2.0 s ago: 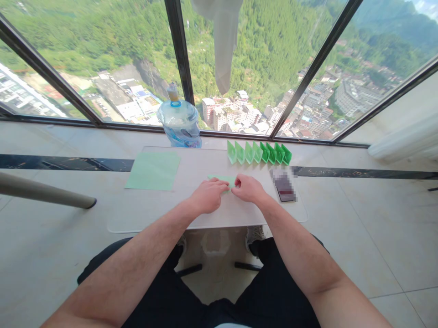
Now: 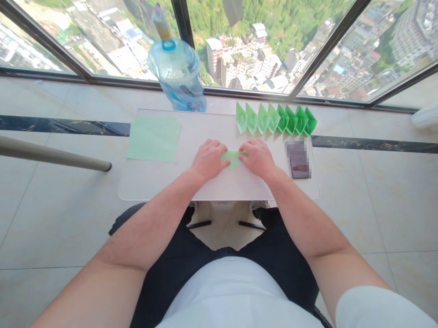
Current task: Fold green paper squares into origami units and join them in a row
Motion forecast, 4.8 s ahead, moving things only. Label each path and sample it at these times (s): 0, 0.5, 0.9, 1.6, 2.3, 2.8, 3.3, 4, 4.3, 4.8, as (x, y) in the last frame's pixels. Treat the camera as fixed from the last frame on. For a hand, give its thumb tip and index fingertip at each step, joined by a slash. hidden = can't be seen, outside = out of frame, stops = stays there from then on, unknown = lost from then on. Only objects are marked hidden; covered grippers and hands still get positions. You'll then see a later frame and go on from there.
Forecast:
left hand: (228, 161)/(226, 152) (223, 156)/(225, 157) (224, 159)/(229, 159) (223, 165)/(228, 162) (230, 169)/(231, 158) (228, 169)/(225, 161) (226, 171)/(222, 158) (225, 169)/(224, 152) (240, 177)/(238, 156) (234, 169)/(236, 158)
right hand: (241, 156)/(240, 152) (240, 156)/(236, 156) (238, 158)/(235, 159) (249, 160)/(247, 162) (240, 163)/(239, 162) (241, 167)/(240, 166) (243, 167)/(241, 158) (247, 156)/(248, 151) (242, 159)/(242, 157) (243, 160)/(243, 158)

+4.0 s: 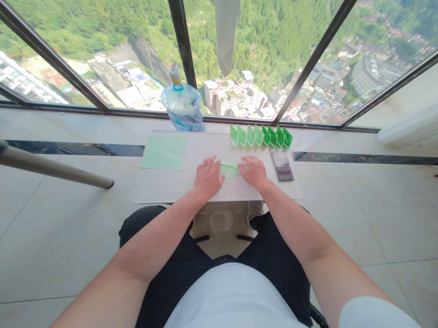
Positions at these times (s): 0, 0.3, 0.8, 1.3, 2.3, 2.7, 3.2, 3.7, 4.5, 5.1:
light green folded paper piece: (229, 170) (231, 172) (231, 169) (230, 168) (229, 168) (230, 161) (230, 172) (228, 175) stops
left hand: (223, 175)/(221, 161) (235, 181)/(233, 165) (230, 175)/(231, 166) (230, 174)/(233, 163) (227, 161)/(221, 161) (222, 154)/(218, 159) (222, 169)/(223, 170) (220, 169)/(219, 169) (214, 168)/(219, 171) (219, 174)/(224, 172)
right hand: (240, 165)/(241, 161) (236, 167)/(236, 166) (237, 168)/(238, 167) (236, 164)/(235, 167) (235, 165)/(239, 168) (241, 158)/(243, 161) (239, 167)/(239, 169) (237, 169)/(237, 170) (235, 171)/(231, 172) (236, 172)/(228, 172)

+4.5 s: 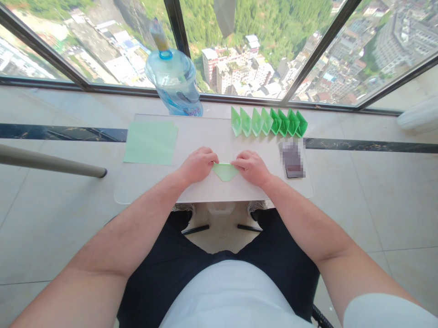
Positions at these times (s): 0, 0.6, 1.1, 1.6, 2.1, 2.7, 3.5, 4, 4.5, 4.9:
light green folded paper piece: (225, 171) (226, 173) (226, 173) (227, 172) (227, 172) (227, 172) (228, 171) (227, 164) (227, 162) (231, 158)
left hand: (212, 162)/(217, 165) (217, 169)/(223, 166) (215, 170)/(222, 169) (224, 184)/(225, 170) (228, 188)/(224, 169) (228, 185)/(229, 167) (231, 182)/(231, 163) (227, 172)/(229, 156) (220, 170)/(215, 154) (210, 157)/(205, 150)
right hand: (236, 165)/(231, 166) (238, 167)/(228, 166) (239, 167)/(229, 168) (238, 167)/(229, 168) (239, 167)/(229, 168) (247, 170)/(236, 166) (236, 173)/(230, 164) (232, 167)/(229, 160) (242, 166)/(239, 159) (250, 160)/(249, 161)

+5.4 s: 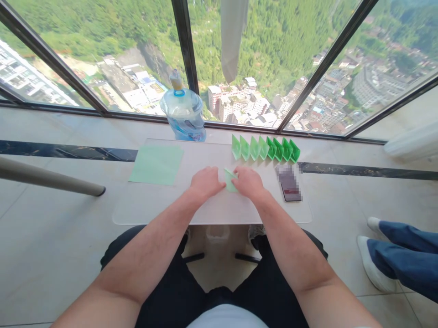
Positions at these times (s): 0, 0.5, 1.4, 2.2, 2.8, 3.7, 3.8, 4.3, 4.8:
light green folded paper piece: (230, 179) (231, 168) (226, 169) (228, 170) (232, 172) (225, 173) (226, 172) (228, 169) (229, 167)
left hand: (223, 182)/(218, 178) (232, 164)/(229, 161) (233, 167)/(231, 160) (232, 169)/(231, 159) (234, 174)/(237, 169) (229, 169)/(227, 162) (229, 169)/(227, 165) (229, 168)/(228, 159) (227, 168)/(226, 155)
right hand: (235, 179)/(235, 175) (230, 165)/(232, 167) (225, 175)/(227, 171) (228, 173)/(229, 169) (231, 173)/(232, 172) (235, 173)/(225, 163) (236, 173)/(227, 161) (237, 170)/(231, 156) (241, 170)/(234, 155)

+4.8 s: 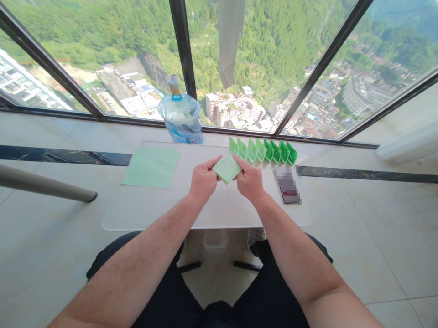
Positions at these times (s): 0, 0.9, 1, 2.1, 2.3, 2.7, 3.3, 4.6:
light green folded paper piece: (227, 169) (226, 169) (229, 168) (229, 167) (229, 167) (227, 167) (225, 173) (227, 179)
left hand: (225, 169)/(223, 156) (216, 169)/(220, 162) (223, 170)/(223, 166) (225, 177)/(225, 176) (227, 178)/(227, 177) (226, 173)/(221, 167) (227, 169)/(225, 170) (226, 169)/(227, 168)
right hand: (239, 172)/(232, 156) (234, 173)/(229, 161) (234, 169)/(231, 160) (227, 176)/(226, 157) (227, 177)/(225, 157) (232, 178)/(224, 160) (229, 172)/(226, 175) (228, 169)/(230, 171)

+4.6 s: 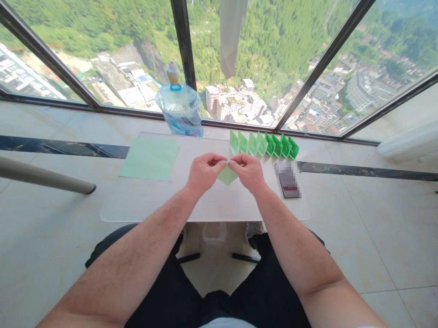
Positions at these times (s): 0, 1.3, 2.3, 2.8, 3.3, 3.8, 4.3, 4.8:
light green folded paper piece: (227, 173) (229, 170) (226, 167) (231, 167) (232, 169) (229, 165) (227, 157) (229, 156)
left hand: (227, 162)/(227, 162) (223, 162)/(222, 161) (218, 163)/(221, 163) (225, 163)/(221, 163) (225, 167)/(221, 167) (223, 164)/(217, 164) (219, 160)/(214, 160) (232, 168)/(226, 168)
right hand: (228, 163)/(230, 164) (231, 162)/(232, 160) (233, 165)/(235, 165) (233, 157)/(234, 160) (235, 156)/(234, 160) (234, 156)/(234, 163) (227, 161)/(232, 158) (233, 156)/(235, 164)

